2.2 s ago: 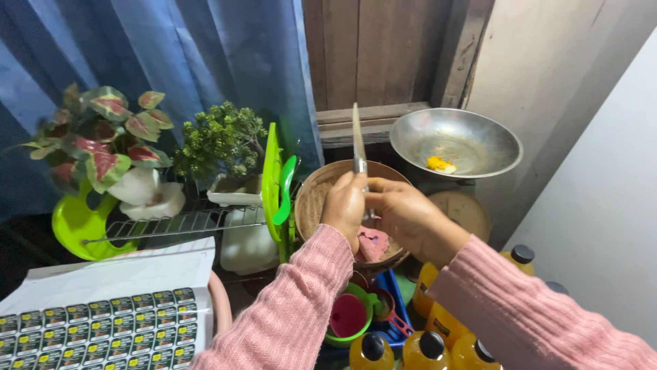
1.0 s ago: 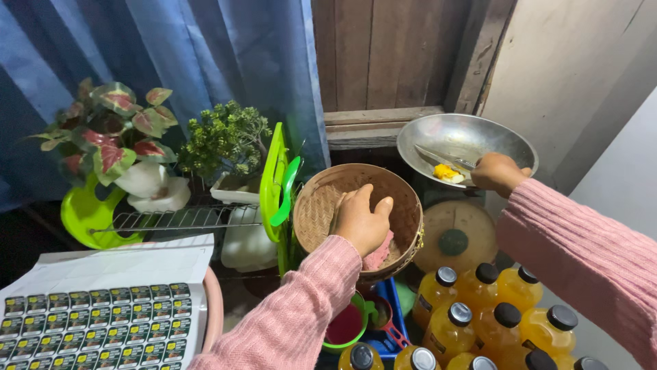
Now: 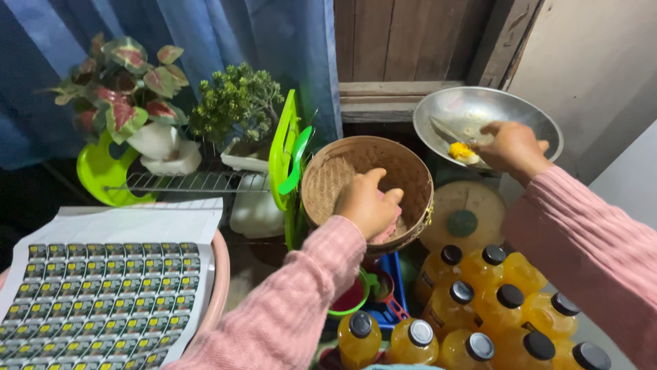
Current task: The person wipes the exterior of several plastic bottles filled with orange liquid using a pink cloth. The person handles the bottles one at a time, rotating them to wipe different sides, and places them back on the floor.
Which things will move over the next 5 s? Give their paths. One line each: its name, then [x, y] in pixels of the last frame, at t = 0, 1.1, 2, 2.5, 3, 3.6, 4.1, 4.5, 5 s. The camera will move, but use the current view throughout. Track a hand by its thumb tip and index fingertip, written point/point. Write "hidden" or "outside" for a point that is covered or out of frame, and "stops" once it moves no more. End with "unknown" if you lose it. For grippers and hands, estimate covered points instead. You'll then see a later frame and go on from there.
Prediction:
pink cloth: [388, 226] [388, 226] [388, 226] [388, 226] [388, 226] [358, 211] [401, 218] [465, 255] [480, 256]
bottle of orange liquid: [414, 345] [414, 345] [395, 344] [384, 348] [370, 346] [384, 356] [384, 356] [384, 356] [389, 359]
bottle of orange liquid: [359, 340] [359, 340] [350, 349] [340, 350] [332, 350] [338, 355] stops
left hand: [397, 195]/[383, 178] [330, 265]/[326, 255] [358, 331]/[365, 312] [346, 332]/[353, 308] [337, 333]/[349, 305] [347, 287]/[332, 270] [384, 212]/[394, 193] [456, 262]/[473, 241] [395, 343]/[394, 315]
right hand: [469, 145]/[485, 133] [411, 242]/[407, 230] [403, 340]/[408, 310] [396, 345]/[392, 320] [375, 343]/[377, 315] [361, 213]/[363, 212] [445, 207]/[429, 178] [466, 258]/[444, 229] [492, 246]/[483, 226]

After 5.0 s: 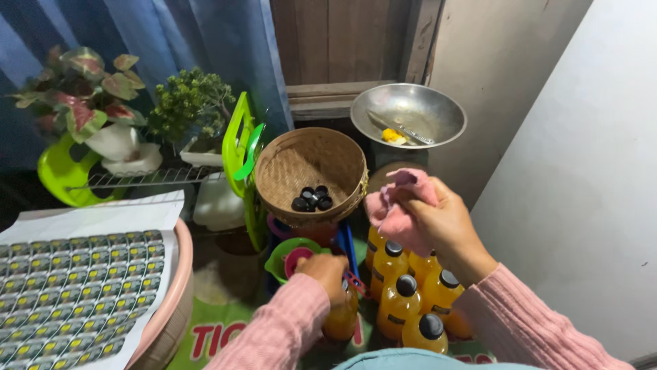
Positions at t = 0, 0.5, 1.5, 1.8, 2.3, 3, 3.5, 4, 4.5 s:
pink cloth: [400, 209] [402, 218] [372, 226] [377, 215] [397, 189] [351, 195] [367, 193] [320, 226] [338, 244]
bottle of orange liquid: [342, 312] [343, 310] [338, 231] [337, 218] [339, 225] [322, 231] [325, 233] [305, 214] [294, 206]
left hand: [344, 295]/[343, 273] [355, 293]/[348, 280] [339, 170]/[333, 174] [341, 201]/[338, 190] [346, 210]/[339, 196] [309, 204]/[313, 183] [316, 203]/[327, 187] [297, 190]/[311, 186] [279, 178]/[297, 177]
right hand: [405, 197]/[399, 183] [402, 202]/[397, 187] [349, 213]/[333, 213] [356, 199]/[347, 189] [395, 162]/[380, 177] [329, 180]/[328, 179] [342, 165]/[335, 166] [300, 206]/[304, 188] [331, 212]/[305, 217]

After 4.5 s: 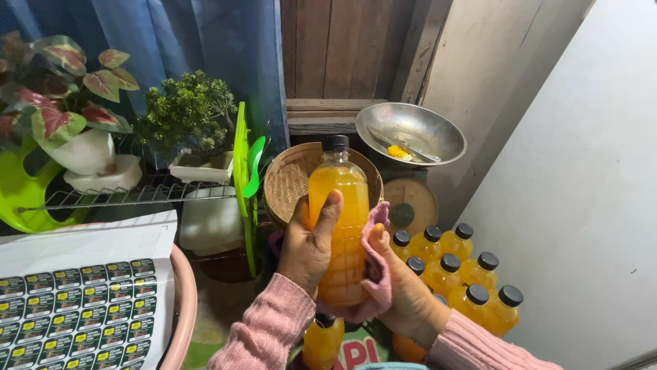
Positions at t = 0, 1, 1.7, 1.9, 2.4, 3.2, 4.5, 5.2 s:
pink cloth: [376, 265] [367, 259] [366, 270] [363, 268] [362, 244] [359, 244] [372, 290] [373, 299]
bottle of orange liquid: [340, 226] [343, 214] [346, 227] [344, 227] [349, 260] [351, 269] [344, 251] [342, 243]
left hand: [334, 196]/[340, 194] [346, 190]/[353, 185] [363, 208]/[342, 207] [348, 200]/[343, 201] [336, 206]/[358, 207] [348, 233]/[358, 236] [347, 214]/[345, 211] [344, 211]/[338, 205]
right hand: [385, 231]/[342, 238] [352, 237]/[354, 231] [353, 249]/[354, 229] [358, 238]/[356, 218] [354, 206]/[345, 202] [352, 205]/[341, 204] [375, 244]/[349, 256] [371, 257]/[360, 263]

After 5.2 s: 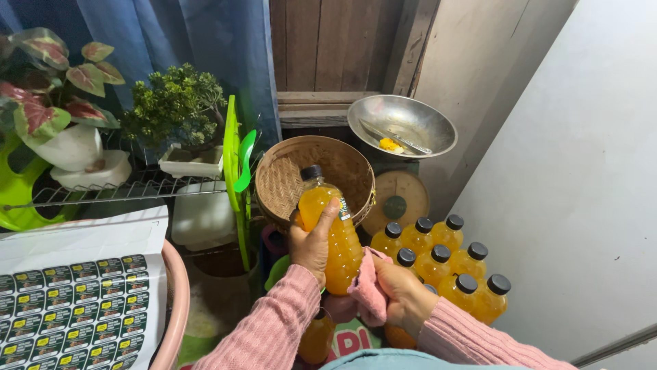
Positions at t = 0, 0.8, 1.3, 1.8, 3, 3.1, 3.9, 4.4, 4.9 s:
pink cloth: [365, 290] [382, 240] [394, 269] [384, 315] [394, 291] [384, 273] [393, 292] [371, 282] [359, 253]
bottle of orange liquid: [330, 232] [337, 254] [359, 297] [348, 321] [351, 328] stops
bottle of orange liquid: [316, 338] [316, 338] [315, 334] [313, 332] [319, 304] [322, 287] [337, 254] [329, 235] [316, 232]
left hand: [334, 203]/[329, 197] [347, 229]/[332, 216] [380, 289]/[369, 252] [331, 336]/[321, 293] [336, 276]/[324, 261] [342, 253]/[331, 242] [339, 168]/[339, 172] [326, 193]/[299, 197] [322, 208]/[321, 203]
right hand: [363, 248]/[352, 255] [378, 206]/[370, 197] [362, 247]/[375, 234] [358, 298]/[369, 279] [361, 274]/[360, 263] [362, 240]/[352, 238] [368, 221]/[321, 244] [339, 218]/[328, 222] [350, 198]/[347, 207]

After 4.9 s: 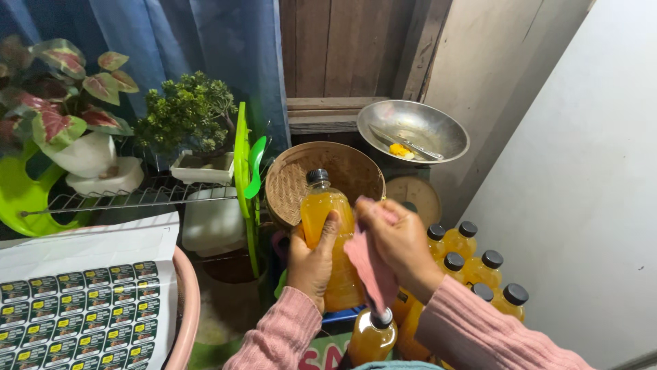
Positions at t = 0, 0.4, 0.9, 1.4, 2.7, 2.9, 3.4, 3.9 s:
pink cloth: [372, 262] [347, 246] [353, 257] [378, 250] [361, 272] [369, 295] [359, 305] [365, 306]
bottle of orange liquid: [331, 242] [331, 246] [344, 278] [352, 286] [328, 233] stops
left hand: [335, 216]/[333, 211] [333, 225]/[330, 216] [351, 263]/[335, 240] [344, 252]/[353, 262] [341, 210]/[320, 207] [343, 209]/[317, 207] [351, 208]/[320, 201] [350, 213]/[318, 205]
right hand: [363, 206]/[359, 215] [327, 218]/[345, 183] [335, 209]/[330, 210] [348, 209]/[326, 221] [363, 222]/[330, 240] [361, 241]/[339, 235] [361, 270]/[350, 258] [359, 259]/[351, 263]

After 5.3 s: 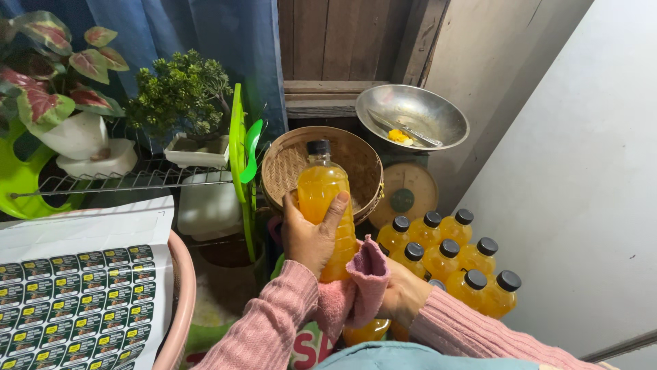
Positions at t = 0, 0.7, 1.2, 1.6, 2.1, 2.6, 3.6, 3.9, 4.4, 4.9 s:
pink cloth: [357, 288] [362, 288] [366, 227] [364, 226] [376, 250] [369, 303] [327, 270] [365, 252] [420, 228] [404, 256]
bottle of orange liquid: [326, 213] [325, 218] [342, 250] [339, 250] [337, 268] [325, 302] [323, 316] [322, 314] [316, 318] [316, 321]
left hand: [345, 197]/[312, 190] [342, 200]/[312, 192] [360, 237]/[340, 215] [345, 227]/[338, 199] [353, 278]/[339, 233] [345, 323]/[331, 270] [339, 336]/[327, 294] [338, 332]/[321, 288] [324, 324]/[308, 277] [351, 283]/[332, 249]
right hand: [356, 239]/[341, 255] [346, 240]/[340, 252] [351, 169]/[338, 171] [357, 171]/[332, 179] [335, 224]/[334, 202] [323, 290]/[331, 261] [319, 314]/[312, 293] [323, 311]/[319, 288] [397, 203]/[407, 184] [397, 262]/[402, 249]

